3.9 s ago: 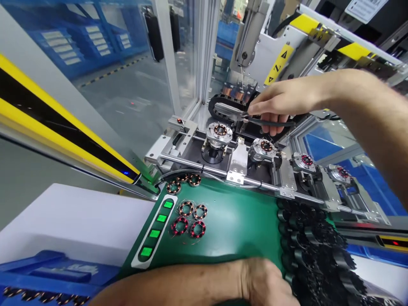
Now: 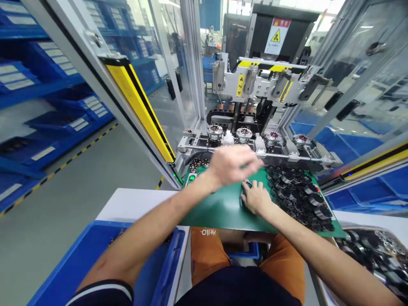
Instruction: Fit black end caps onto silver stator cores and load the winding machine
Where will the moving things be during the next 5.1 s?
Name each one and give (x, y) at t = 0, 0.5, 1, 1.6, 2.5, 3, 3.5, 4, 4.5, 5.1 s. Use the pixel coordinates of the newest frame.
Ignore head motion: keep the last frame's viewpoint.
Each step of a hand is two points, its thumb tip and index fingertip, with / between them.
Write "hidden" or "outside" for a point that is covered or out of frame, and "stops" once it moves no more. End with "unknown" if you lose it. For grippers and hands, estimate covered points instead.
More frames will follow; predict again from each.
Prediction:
light blue-handled wire cutters: (244, 192) (252, 189) stops
copper-wound stator: (215, 129) (213, 128) (218, 151) (224, 180) stops
copper-wound stator: (244, 132) (243, 132) (246, 133) (234, 178) stops
red-wound stator: (273, 136) (273, 136) (273, 136) (273, 136) (274, 136) (270, 136) (286, 113) (222, 189) stops
red-wound stator: (302, 139) (302, 139) (302, 139) (302, 139) (299, 138) (302, 135) (303, 225) (235, 191) (234, 190) (232, 189)
left hand: (260, 163)/(248, 166) (216, 135)/(213, 127) (218, 133)/(217, 126) (225, 186)/(222, 180) (275, 142)/(269, 136) (273, 145)/(268, 137) (286, 122)/(278, 124) (222, 194)/(222, 193) (278, 206)/(277, 202) (306, 201)/(307, 200)
right hand: (237, 201)/(239, 193) (240, 138)/(243, 131) (239, 147)/(243, 144) (234, 190)/(236, 184) (295, 147)/(297, 145) (298, 143)/(306, 146) (313, 240)/(320, 247) (231, 200)/(233, 191) (303, 232)/(296, 230) (316, 213)/(315, 213)

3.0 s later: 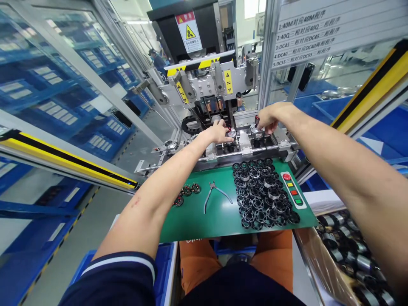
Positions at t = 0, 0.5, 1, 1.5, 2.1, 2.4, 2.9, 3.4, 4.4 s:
red-wound stator: (228, 132) (217, 110) (188, 200) stops
red-wound stator: (258, 122) (233, 235) (198, 201) stops
silver stator core with black end caps: hidden hidden hidden hidden (266, 186) (261, 211) (178, 233) (187, 231) (171, 211)
silver stator core with black end caps: hidden hidden hidden hidden (286, 212) (289, 218) (206, 235) (207, 227) (199, 217)
left hand: (232, 141)/(228, 134) (215, 121)/(215, 123) (186, 206)/(187, 205) (220, 215)/(221, 209) (268, 195)/(269, 194) (269, 223)/(257, 200) (185, 234)/(182, 222) (192, 232)/(189, 224) (177, 212)/(174, 202)
right hand: (256, 133)/(264, 133) (232, 254)/(243, 259) (191, 212)/(194, 201) (257, 234)/(253, 232) (276, 208)/(276, 208) (281, 222)/(292, 210) (203, 239)/(206, 222) (205, 232)/(210, 222) (200, 220)/(198, 211)

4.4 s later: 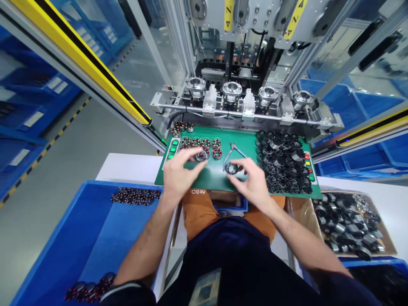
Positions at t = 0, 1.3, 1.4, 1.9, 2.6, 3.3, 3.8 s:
silver stator core with black end caps: (201, 156) (196, 78) (194, 77) (196, 84) stops
silver stator core with black end caps: (232, 168) (235, 81) (234, 81) (232, 87) stops
silver stator core with black end caps: hidden hidden hidden hidden (270, 144) (211, 173) (208, 179)
silver stator core with black end caps: hidden hidden hidden hidden (296, 147) (242, 179) (232, 180)
left hand: (205, 160)/(203, 149) (193, 86)/(193, 74) (194, 91)/(197, 72) (202, 94)/(191, 73) (272, 149)/(273, 145) (219, 176)/(214, 164) (212, 182)/(207, 174)
right hand: (228, 172)/(228, 164) (223, 79)/(239, 77) (226, 91)/(237, 82) (246, 101)/(239, 75) (279, 147)/(283, 147) (233, 184)/(233, 172) (226, 186)/(230, 178)

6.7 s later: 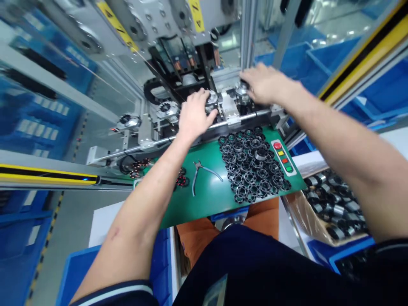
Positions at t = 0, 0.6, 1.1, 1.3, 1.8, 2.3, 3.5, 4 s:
red-wound stator: (182, 181) (182, 181) (182, 181) (182, 181) (180, 184) (188, 253) (223, 246) (225, 251)
left hand: (221, 112)/(211, 93) (130, 130)/(125, 113) (168, 120)/(163, 100) (163, 146)/(159, 130) (185, 185)/(183, 188) (195, 256)/(170, 246) (217, 239)/(216, 236) (222, 243)/(223, 239)
right hand: (244, 94)/(241, 75) (248, 99)/(243, 78) (211, 104)/(202, 82) (225, 108)/(215, 85) (283, 172)/(289, 164) (292, 179)/(289, 173) (222, 253)/(223, 231) (224, 255)/(222, 231)

